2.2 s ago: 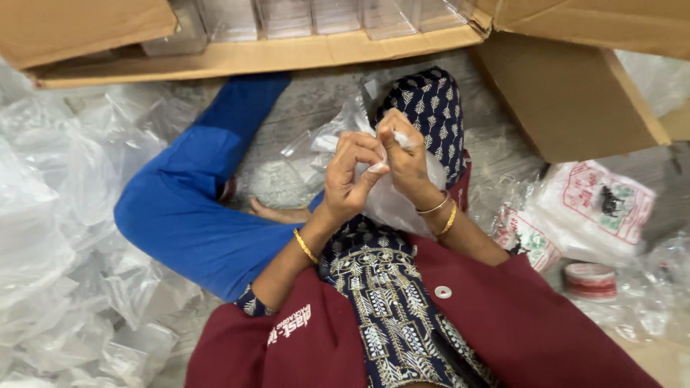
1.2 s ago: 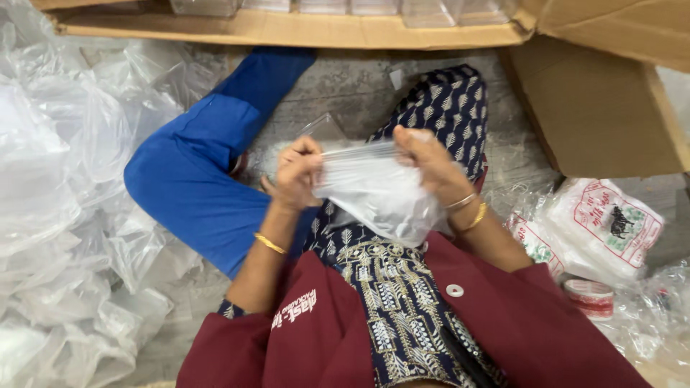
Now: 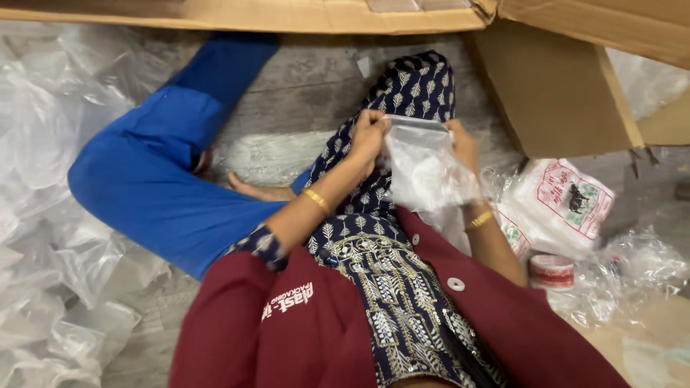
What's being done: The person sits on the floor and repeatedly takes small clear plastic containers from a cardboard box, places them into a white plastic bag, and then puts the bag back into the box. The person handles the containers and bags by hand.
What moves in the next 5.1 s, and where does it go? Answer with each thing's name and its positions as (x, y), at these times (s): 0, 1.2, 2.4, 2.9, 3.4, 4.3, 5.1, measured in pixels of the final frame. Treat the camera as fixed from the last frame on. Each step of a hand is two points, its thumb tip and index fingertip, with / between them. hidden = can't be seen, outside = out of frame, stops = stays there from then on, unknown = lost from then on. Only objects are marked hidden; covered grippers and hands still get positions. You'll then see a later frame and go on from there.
bunch of white plastic bags: (444, 199) (504, 70) (496, 55) (491, 53) (473, 53) outside outside
clear plastic bag: (423, 164) outside outside hidden hidden hidden hidden
small clear plastic container: (423, 167) outside outside hidden hidden hidden hidden
large cardboard box with flaps: (302, 13) (302, 13) outside outside outside stops
small clear plastic container: hidden outside outside outside outside (290, 104) (302, 122)
right hand: (446, 130)/(447, 120) outside outside outside outside outside outside

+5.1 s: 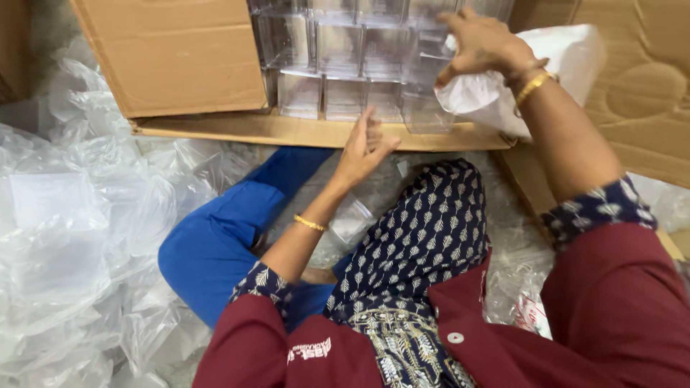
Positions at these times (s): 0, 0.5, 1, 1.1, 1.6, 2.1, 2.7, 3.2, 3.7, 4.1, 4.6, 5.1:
bunch of white plastic bags: (523, 78) (424, 266) (443, 209) (476, 170) (506, 149) (470, 213) (418, 235) (441, 279) (445, 285) (437, 286) (438, 298) (427, 283)
large cardboard box with flaps: (340, 75) (340, 75) (340, 75) (340, 75) (329, 102) (344, 118) stops
small clear plastic container: hidden (428, 115) (428, 115) (428, 115) (430, 108) (424, 164) (416, 180) hidden hidden hidden hidden hidden
small clear plastic container: hidden hidden hidden hidden (187, 94) (251, 134) (363, 204) (363, 228) stops
clear plastic bag: hidden hidden hidden hidden hidden hidden hidden (448, 214) (453, 225) (443, 245) (446, 247) (436, 248)
left hand: (399, 143)/(372, 104) (354, 214)/(325, 190) (310, 177)/(284, 160) (316, 146)/(299, 125) (142, 57)/(83, 55) (248, 106)/(197, 77) (379, 245)/(376, 171) (441, 249)/(435, 240) (448, 260)/(441, 252) (433, 245)/(425, 246) (453, 293)/(433, 280) (403, 260)/(402, 260)
right hand: (437, 88)/(439, 17) (368, 228)/(368, 198) (421, 152)/(438, 125) (441, 117)/(461, 87) (439, 122)/(453, 87) (443, 167)/(446, 130) (401, 192)/(406, 163) (466, 243)/(478, 243) (466, 245)/(477, 243) (461, 248)/(462, 244) (469, 239)/(457, 243) (468, 220)/(444, 232)

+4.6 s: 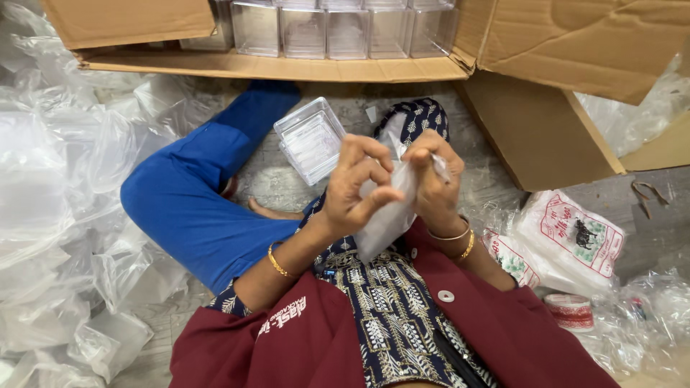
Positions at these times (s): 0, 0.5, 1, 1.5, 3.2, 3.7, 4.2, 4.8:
bunch of white plastic bags: (388, 207) (380, 197) (368, 215) (394, 181) (378, 172) (365, 186) (370, 193) (370, 195)
clear plastic bag: (395, 156) (388, 163) (365, 187) (344, 167) hidden hidden hidden hidden
left hand: (398, 195)/(382, 188) (352, 170)/(355, 175) (319, 175)/(316, 166) (295, 147)/(282, 143) outside (347, 133)/(344, 141) (366, 155)/(355, 158) (374, 162)/(370, 156)
right hand: (416, 148)/(409, 158) (418, 133)/(399, 153) (415, 154)/(418, 179) (360, 120)/(365, 108) (399, 133)/(407, 132) (387, 147)/(391, 150) (385, 151)/(402, 148) (387, 153)/(402, 140)

